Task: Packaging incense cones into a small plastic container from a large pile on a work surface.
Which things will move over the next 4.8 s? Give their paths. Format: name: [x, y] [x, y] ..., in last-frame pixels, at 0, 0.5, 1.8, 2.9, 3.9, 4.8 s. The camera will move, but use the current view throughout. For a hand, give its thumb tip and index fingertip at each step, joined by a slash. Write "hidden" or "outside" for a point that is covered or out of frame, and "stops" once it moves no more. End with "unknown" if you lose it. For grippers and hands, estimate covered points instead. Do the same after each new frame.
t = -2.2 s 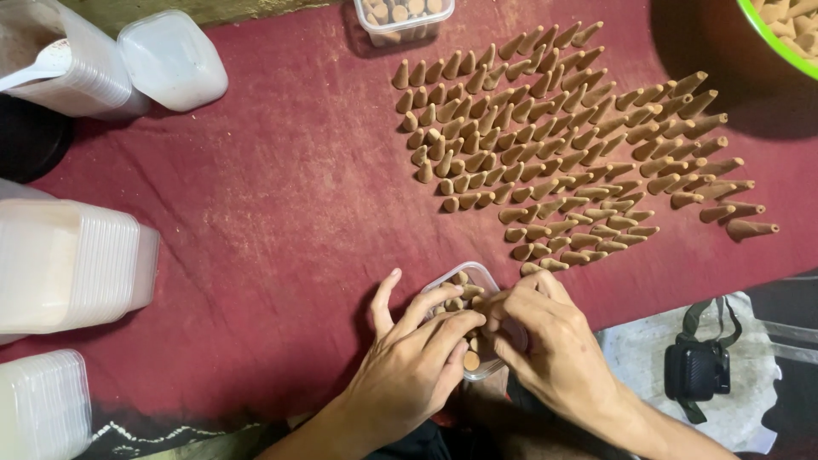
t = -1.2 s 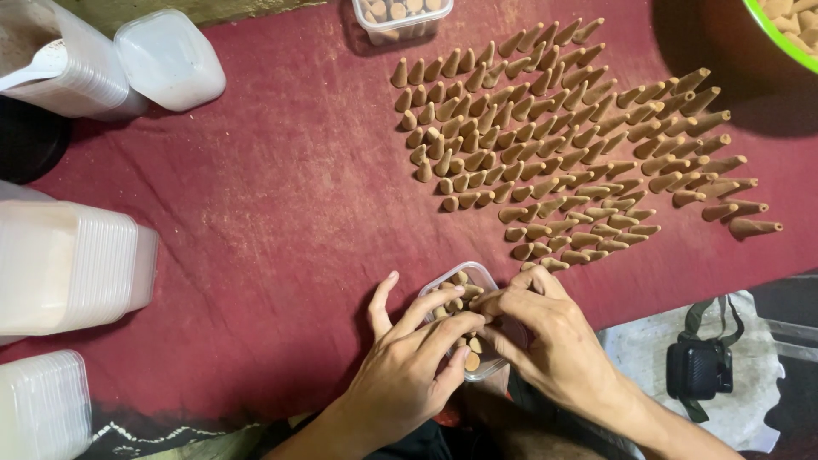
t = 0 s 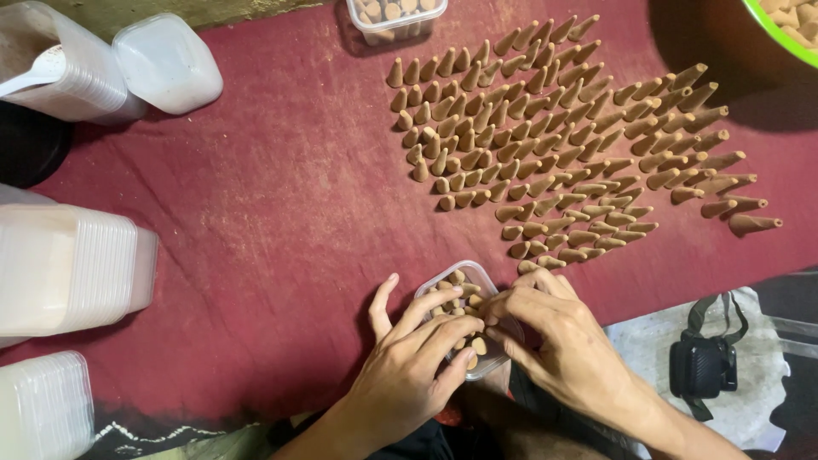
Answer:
left hand: [472, 347]/[477, 331] [506, 377]/[488, 329] [499, 370]/[489, 342] [501, 368]/[475, 336] [525, 378]/[486, 284] [491, 333]/[476, 305]

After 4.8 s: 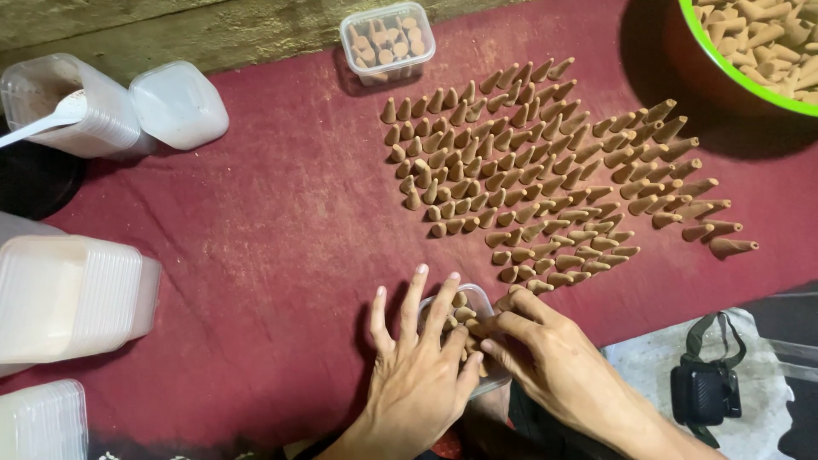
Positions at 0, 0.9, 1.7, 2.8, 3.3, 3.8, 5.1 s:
tan incense cone: [666, 220] [666, 220] [666, 220] [684, 218] [692, 263] [498, 346] [448, 357]
left hand: [481, 355]/[466, 328] [480, 352]/[470, 342] [535, 352]/[521, 326] [651, 241]/[669, 218] [706, 287]/[707, 262] [481, 343]/[482, 338] [452, 392]/[437, 363]
right hand: [482, 342]/[473, 339] [488, 341]/[490, 341] [542, 345]/[537, 311] [682, 221]/[686, 217] [683, 274]/[700, 264] [496, 365]/[513, 336] [454, 388]/[445, 362]

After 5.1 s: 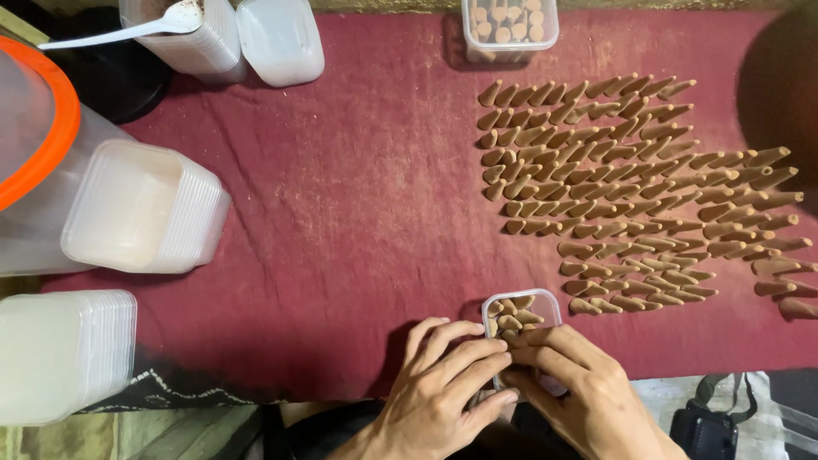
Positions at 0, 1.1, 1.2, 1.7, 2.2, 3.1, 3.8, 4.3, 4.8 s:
tan incense cone: [514, 354] [546, 355] [546, 355] hidden hidden hidden hidden hidden hidden
tan incense cone: hidden hidden hidden hidden [745, 256] [796, 287] [586, 354] [540, 348] [528, 341]
left hand: [519, 390]/[508, 357] [556, 410]/[530, 358] [566, 408]/[551, 361] [753, 385]/[770, 330] [721, 259]/[737, 239] [811, 297]/[798, 288] [560, 350]/[577, 342] [506, 374]/[520, 360] [493, 401]/[509, 379]
right hand: [510, 384]/[506, 358] [559, 370]/[563, 352] [579, 373]/[576, 349] [767, 316]/[781, 313] [740, 267]/[751, 256] [778, 297]/[799, 288] [590, 374]/[590, 346] [538, 353]/[533, 335] [522, 349]/[531, 344]

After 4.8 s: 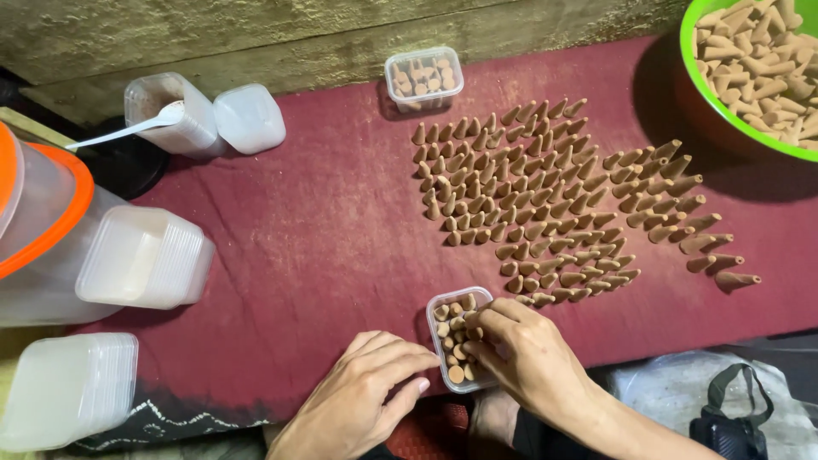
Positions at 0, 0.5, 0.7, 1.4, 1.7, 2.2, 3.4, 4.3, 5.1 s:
tan incense cone: hidden hidden hidden hidden hidden hidden hidden [674, 235] [657, 238]
left hand: [427, 384]/[441, 363] [427, 393]/[439, 371] [434, 390]/[444, 371] [450, 366]/[453, 344] [461, 367]/[464, 335] [478, 365]/[481, 334] [467, 322]/[464, 294] [635, 288]/[666, 225] [642, 288]/[670, 246]
right hand: [466, 344]/[474, 339] [460, 342]/[478, 341] [463, 345]/[476, 342] [468, 339]/[487, 342] [470, 338]/[479, 338] [481, 330]/[491, 334] [683, 258]/[700, 255] [665, 240]/[672, 229] [659, 259]/[674, 250]

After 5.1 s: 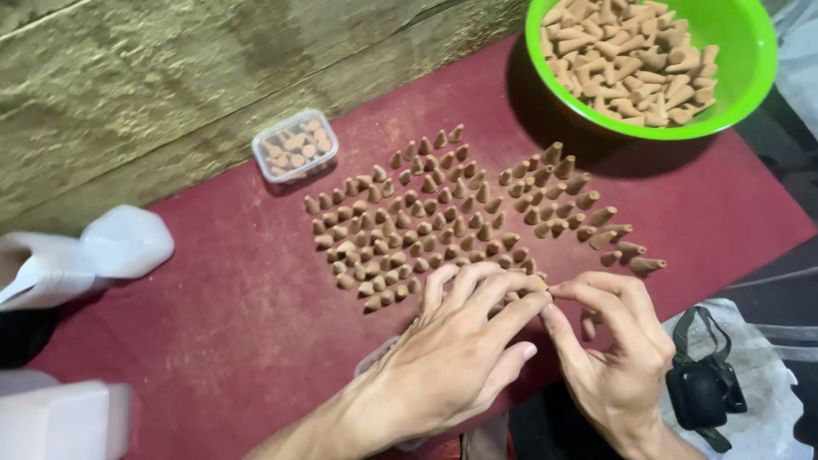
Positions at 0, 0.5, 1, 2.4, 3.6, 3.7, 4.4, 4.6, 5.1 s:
small clear plastic container of cones: [394, 390] [394, 390] [394, 390] [413, 388] [407, 395] [405, 395] [400, 376] [400, 377] [406, 380]
tan incense cone: [538, 286] [395, 391] [367, 400] [375, 390] [392, 378] [392, 378] [392, 378] [392, 378] hidden
left hand: [530, 351]/[547, 300] [375, 437]/[395, 391] [362, 440]/[369, 401] [371, 434]/[375, 395] [358, 383]/[354, 366] [356, 380]/[355, 363] [357, 361]/[342, 343] [388, 352]/[374, 335] [551, 271]/[550, 253]
right hand: [550, 300]/[560, 291] [407, 398]/[404, 374] [386, 422]/[375, 394] [384, 412]/[378, 392] [404, 398]/[404, 374] [403, 399]/[405, 375] [416, 377]/[414, 356] [440, 356]/[442, 343] [568, 257]/[580, 242]

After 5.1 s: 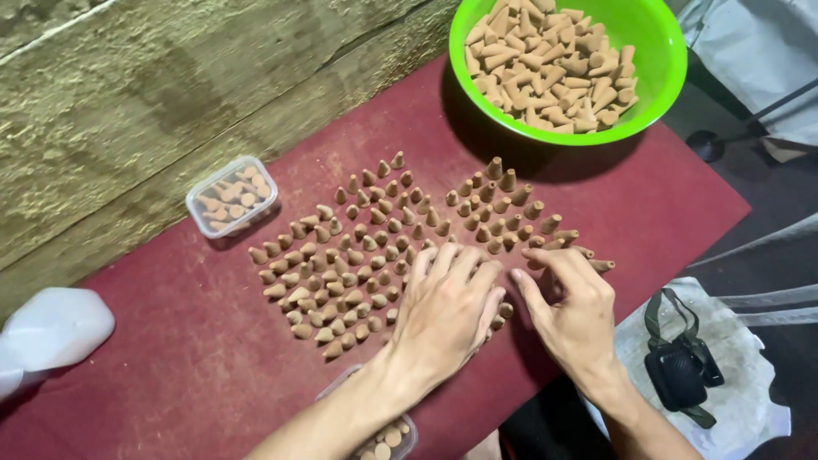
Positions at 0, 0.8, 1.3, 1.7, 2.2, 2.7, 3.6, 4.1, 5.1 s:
tan incense cone: hidden [511, 245] [477, 284] [391, 384] [349, 405] [345, 393] [348, 389] [347, 393] [360, 411]
left hand: [499, 290]/[496, 273] [487, 246]/[494, 234] [473, 289]/[475, 284] [374, 397]/[374, 390] [341, 420]/[352, 404] [328, 417]/[345, 396] [329, 418]/[343, 396] [333, 418]/[344, 402] [332, 423]/[347, 410]
right hand: [516, 272]/[525, 255] [510, 258]/[515, 240] [478, 299]/[482, 281] [399, 399]/[403, 376] [361, 429]/[354, 405] [352, 425]/[346, 401] [361, 415]/[357, 398] [359, 424]/[352, 404] [367, 420]/[370, 403]

